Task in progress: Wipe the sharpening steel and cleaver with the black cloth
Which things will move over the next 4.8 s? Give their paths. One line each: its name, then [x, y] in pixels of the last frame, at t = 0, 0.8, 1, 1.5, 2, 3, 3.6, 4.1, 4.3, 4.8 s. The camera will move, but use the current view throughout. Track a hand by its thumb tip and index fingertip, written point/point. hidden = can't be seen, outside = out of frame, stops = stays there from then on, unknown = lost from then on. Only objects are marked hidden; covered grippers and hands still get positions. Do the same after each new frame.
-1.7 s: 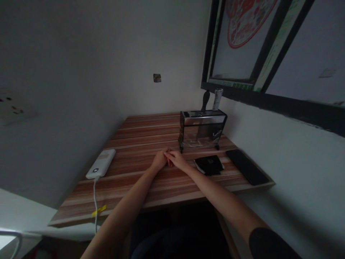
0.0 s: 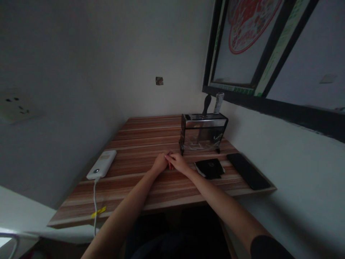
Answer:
right hand: [164, 155]/[170, 166] [164, 156]/[170, 167] [164, 156]/[170, 167] [164, 156]/[170, 167] [164, 156]/[170, 167] [164, 156]/[170, 167] [164, 156]/[171, 167] [168, 155]/[174, 166] [180, 157]/[184, 166] [219, 165]/[219, 163]

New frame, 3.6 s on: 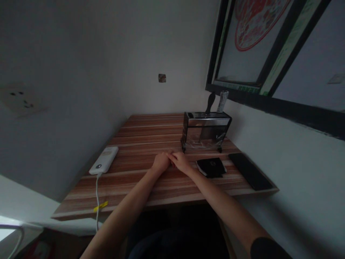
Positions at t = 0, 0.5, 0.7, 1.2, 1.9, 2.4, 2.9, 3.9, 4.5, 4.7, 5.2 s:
folded black cloth: [211, 168] [211, 168] [211, 168] [211, 167] [208, 167] [162, 162] [137, 171] stops
right hand: [166, 153]/[172, 164] [169, 153]/[175, 163] [182, 154]/[186, 164] [221, 164]/[221, 162] [218, 165]/[219, 162] [172, 164]/[171, 154] [149, 172]/[144, 170] [227, 131]/[223, 128] [227, 130]/[221, 122] [226, 130]/[221, 123] [222, 127]/[216, 120]

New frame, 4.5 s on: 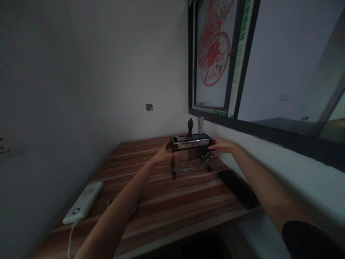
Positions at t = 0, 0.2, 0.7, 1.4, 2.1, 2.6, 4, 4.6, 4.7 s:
metal knife rack with sharpening steel and cleaver: [191, 154] [191, 154] [187, 153] [137, 161] [120, 168] stops
left hand: [178, 154]/[173, 142] [178, 154]/[174, 142] [172, 152]/[170, 140] [114, 163]/[120, 149] [96, 171]/[103, 160] [97, 170]/[102, 161] [125, 216]/[132, 205] [147, 195]/[150, 195] [161, 193]/[162, 196]
right hand: [209, 150]/[204, 143] [209, 149]/[204, 144] [205, 147]/[199, 141] [155, 155]/[152, 145] [140, 161]/[138, 151] [140, 161]/[138, 151] [161, 175]/[162, 175] [162, 186]/[164, 192] [163, 184]/[165, 191]

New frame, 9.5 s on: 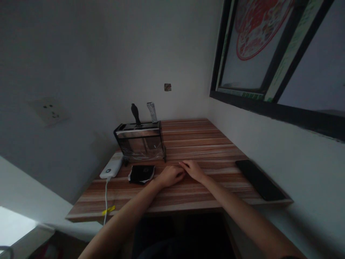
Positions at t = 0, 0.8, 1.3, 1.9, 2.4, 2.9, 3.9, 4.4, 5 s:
left hand: [183, 175]/[183, 177] [183, 174]/[183, 177] [183, 175]/[182, 178] [183, 175]/[183, 178] [183, 175]/[183, 178] [183, 175]/[183, 178] [127, 138]/[127, 135] [127, 139]/[128, 134] [130, 138]/[131, 132]
right hand: [179, 162]/[183, 170] [179, 163]/[183, 171] [179, 163]/[184, 171] [178, 163]/[183, 171] [178, 163]/[182, 170] [178, 162]/[182, 170] [173, 153]/[176, 156] [158, 144]/[162, 128] [158, 140]/[159, 129]

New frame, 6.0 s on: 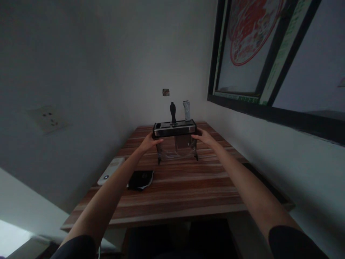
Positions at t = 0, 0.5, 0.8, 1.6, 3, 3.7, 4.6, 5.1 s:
folded black cloth: [140, 180] [140, 180] [140, 180] [140, 180] [140, 180] [182, 175] [183, 178] [183, 178]
left hand: [164, 140]/[161, 133] [167, 141]/[164, 133] [167, 141]/[164, 133] [163, 143]/[160, 132] [139, 175]/[138, 173] [174, 168]/[174, 165] [173, 169]/[176, 169] [172, 137]/[176, 136]
right hand: [191, 136]/[189, 128] [193, 138]/[191, 131] [193, 139]/[191, 131] [193, 140]/[192, 131] [151, 175]/[153, 173] [189, 166]/[189, 163] [191, 165]/[191, 166] [191, 166]/[190, 167]

